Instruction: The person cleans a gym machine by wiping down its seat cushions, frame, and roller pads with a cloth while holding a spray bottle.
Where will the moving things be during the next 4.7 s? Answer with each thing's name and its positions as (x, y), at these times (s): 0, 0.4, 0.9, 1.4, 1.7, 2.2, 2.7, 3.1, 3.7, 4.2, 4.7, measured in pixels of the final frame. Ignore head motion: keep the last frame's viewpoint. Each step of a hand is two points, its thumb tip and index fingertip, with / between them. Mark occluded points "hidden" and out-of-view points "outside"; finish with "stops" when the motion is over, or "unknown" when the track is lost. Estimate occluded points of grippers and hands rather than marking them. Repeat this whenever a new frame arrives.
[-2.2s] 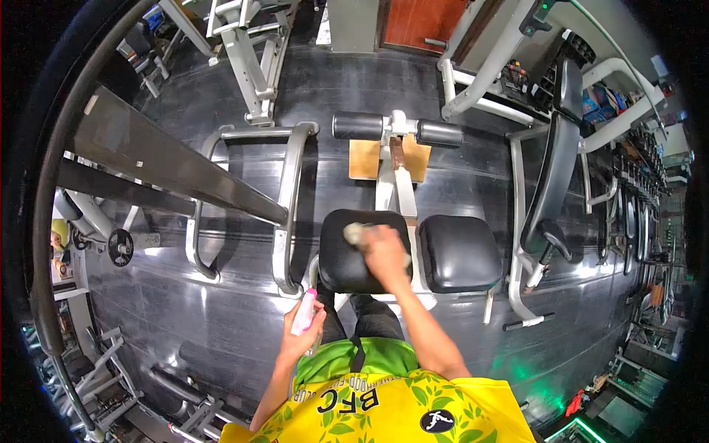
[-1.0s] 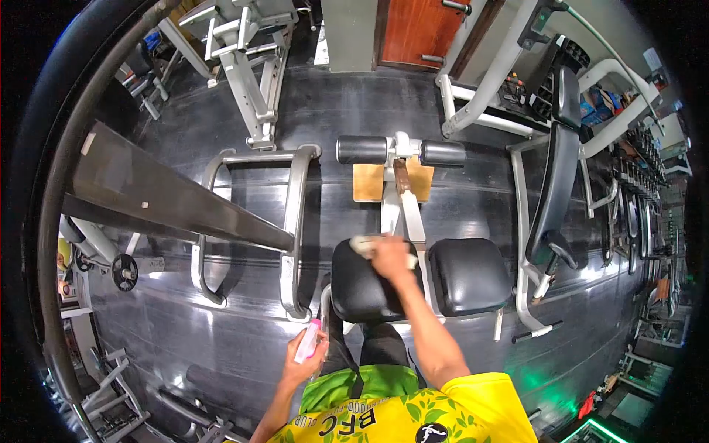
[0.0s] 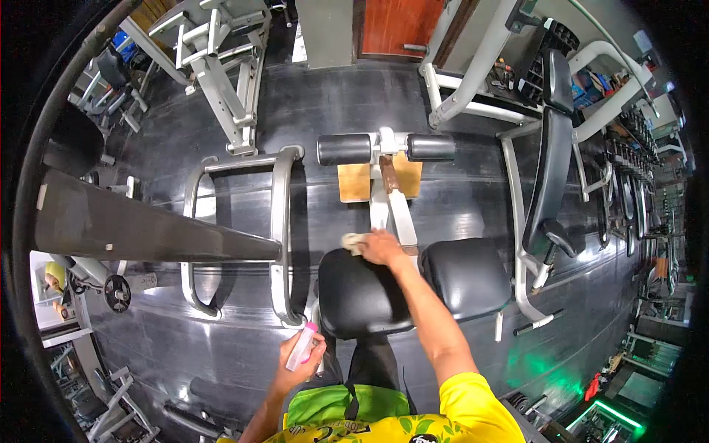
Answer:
beige cleaning cloth: (354, 243) (382, 241) (322, 251) (317, 274) (337, 316) (390, 331) (436, 294) (403, 237) (424, 317) (454, 315) (451, 313)
spray bottle with pink nozzle: (301, 348) (292, 350) (281, 352) (286, 368) (291, 379) (303, 388) (310, 404) (317, 403) (325, 377) (341, 372) (342, 369)
left hand: (322, 347)/(320, 342) (312, 350)/(311, 345) (300, 351)/(298, 346) (306, 363)/(303, 357) (310, 373)/(306, 367) (323, 385)/(320, 380) (335, 400)/(331, 394) (341, 399)/(337, 392) (346, 378)/(342, 372) (356, 377)/(353, 373) (358, 374)/(354, 369)
right hand: (358, 246)/(361, 241) (384, 242)/(391, 245) (321, 252)/(325, 254) (311, 302)/(311, 297) (325, 344)/(321, 334) (398, 351)/(387, 346) (442, 295)/(436, 290) (400, 242)/(408, 236) (429, 322)/(431, 312) (462, 319)/(464, 303) (461, 315)/(461, 299)

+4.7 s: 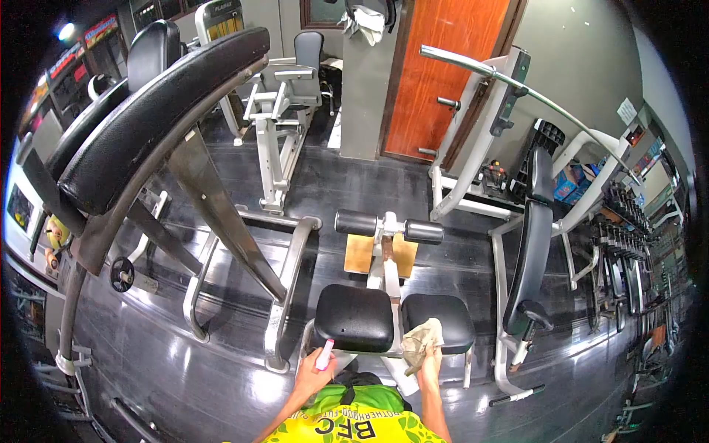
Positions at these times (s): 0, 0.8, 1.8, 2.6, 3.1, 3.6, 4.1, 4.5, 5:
beige cleaning cloth: (421, 342) (331, 291) (355, 290) (314, 298) (373, 290) (353, 299) (325, 306) (369, 303) (373, 311)
spray bottle with pink nozzle: (325, 356) (311, 358) hidden (288, 366) (300, 375) (308, 372) (309, 371) (306, 371) (302, 370)
right hand: (428, 342)/(430, 333) (339, 294)/(335, 287) (369, 295)/(359, 286) (326, 296)/(317, 291) (382, 294)/(381, 288) (372, 303)/(361, 293) (333, 312)/(321, 304) (381, 311)/(376, 303) (386, 320)/(378, 309)

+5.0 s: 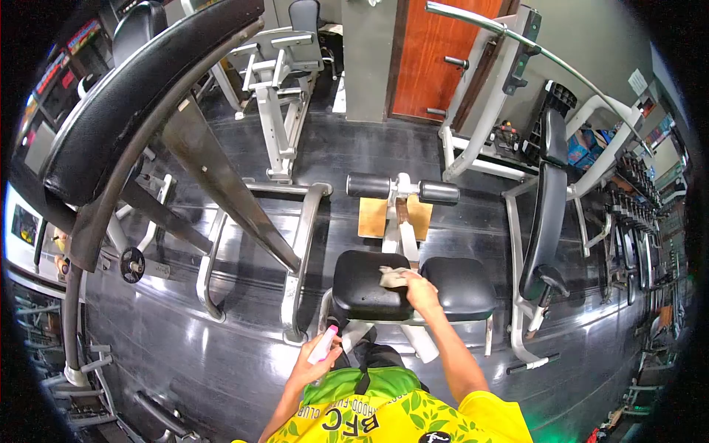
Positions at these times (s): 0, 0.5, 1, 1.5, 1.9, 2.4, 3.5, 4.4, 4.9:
beige cleaning cloth: (393, 277) (346, 291) (349, 291) (381, 310) (415, 267) (391, 268) (386, 281) (367, 270) (391, 274)
spray bottle with pink nozzle: (322, 346) (323, 347) (325, 358) (326, 361) (327, 361) (330, 350) (318, 353) (311, 355) (311, 353)
left hand: (340, 351)/(339, 342) (341, 353)/(340, 344) (343, 363)/(342, 354) (341, 365)/(341, 357) (345, 366)/(345, 357) (348, 353)/(347, 344) (338, 353)/(335, 345) (330, 353)/(327, 345) (329, 352)/(327, 343)
right hand: (407, 286)/(398, 275) (361, 299)/(353, 291) (359, 303)/(352, 293) (395, 322)/(384, 318) (427, 277)/(422, 266) (402, 281)/(400, 271) (391, 295)/(391, 271) (381, 280)/(376, 268) (393, 278)/(397, 260)

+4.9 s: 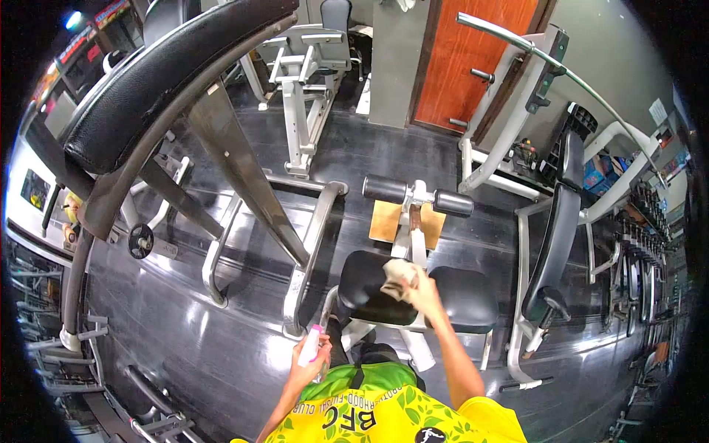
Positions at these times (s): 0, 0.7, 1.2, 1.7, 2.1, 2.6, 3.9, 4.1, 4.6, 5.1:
beige cleaning cloth: (399, 278) (362, 281) (420, 288) (345, 298) (375, 261) (354, 313) (394, 317) (409, 316) (429, 246) (420, 284)
left hand: (329, 347)/(327, 339) (335, 346)/(333, 339) (327, 343)/(324, 336) (330, 348)/(328, 339) (331, 355)/(329, 345) (331, 359)/(328, 349) (342, 354)/(342, 344) (342, 350)/(341, 340) (337, 344)/(336, 335) (339, 344)/(338, 336)
right hand: (400, 281)/(406, 265) (376, 293)/(370, 279) (421, 302)/(423, 283) (348, 306)/(345, 290) (381, 271)/(383, 256) (353, 331)/(344, 324) (401, 337)/(393, 334) (419, 336)/(413, 334) (430, 250)/(431, 248) (421, 292)/(426, 287)

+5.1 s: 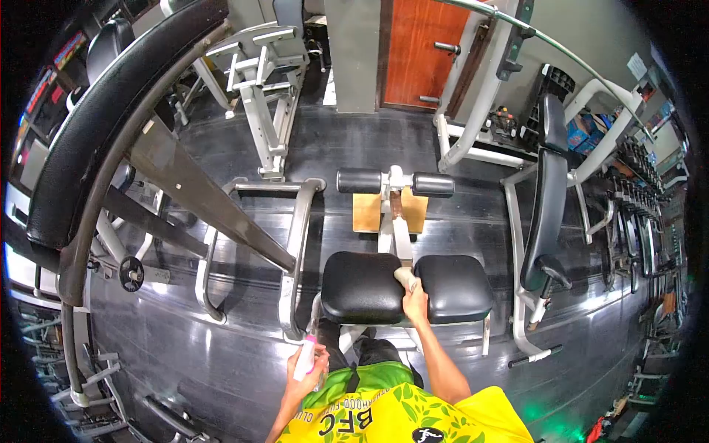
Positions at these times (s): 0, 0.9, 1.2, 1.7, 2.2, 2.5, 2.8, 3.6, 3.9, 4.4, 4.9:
beige cleaning cloth: (405, 278) (385, 247) (370, 249) (323, 261) (329, 283) (327, 306) (349, 298) (362, 265) (375, 253) (347, 295) (364, 357)
spray bottle with pink nozzle: (305, 359) (300, 342) (277, 341) (268, 349) (272, 359) (284, 359) (287, 366) (300, 373) (296, 381) (297, 368) (294, 374)
left hand: (325, 357)/(323, 349) (319, 343)/(318, 334) (297, 340)/(295, 332) (286, 347)/(283, 339) (289, 354)/(286, 347) (302, 357)/(299, 350) (305, 364)/(303, 357) (319, 370)/(316, 363) (314, 377)/(310, 370) (316, 366)/(313, 359) (311, 374)/(305, 366)
right hand: (408, 286)/(412, 280) (384, 250)/(388, 246) (370, 254)/(375, 253) (322, 261)/(325, 260) (317, 310)/(319, 307) (329, 330)/(322, 326) (362, 304)/(348, 300) (369, 268)/(365, 255) (379, 260)/(378, 250) (354, 309)/(338, 299) (371, 348)/(369, 340)

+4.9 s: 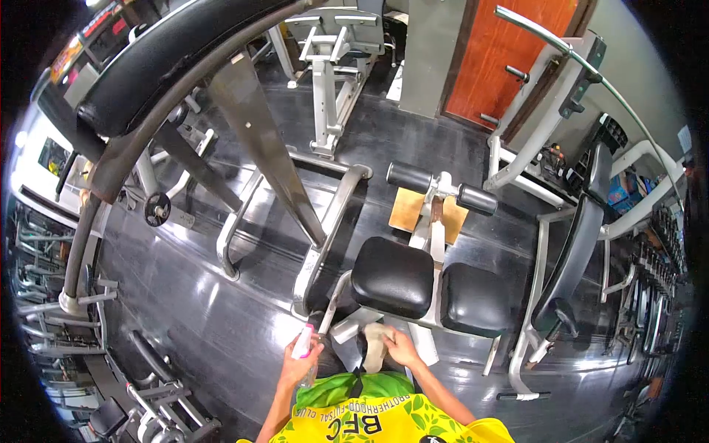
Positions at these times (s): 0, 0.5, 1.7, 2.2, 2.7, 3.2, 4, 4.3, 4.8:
beige cleaning cloth: (374, 344) (401, 337) (326, 271) (307, 350) (342, 288) (318, 333) (325, 328) (350, 335) (339, 292)
spray bottle with pink nozzle: (304, 342) (302, 352) (293, 357) (280, 370) (273, 378) (278, 373) (276, 377) (273, 379) (269, 384)
left hand: (321, 347)/(317, 337) (312, 357)/(311, 354) (305, 362)/(305, 357) (293, 374)/(293, 368) (286, 378)/(285, 375) (293, 374)/(292, 371) (290, 378)/(289, 375) (288, 380)/(287, 376) (283, 386)/(282, 380)
right hand: (384, 338)/(383, 329) (411, 332)/(406, 324) (330, 280)/(326, 269) (319, 354)/(317, 344) (349, 290)/(350, 286) (329, 336)/(322, 320) (318, 343)/(316, 334) (348, 333)/(346, 330) (351, 292)/(343, 290)

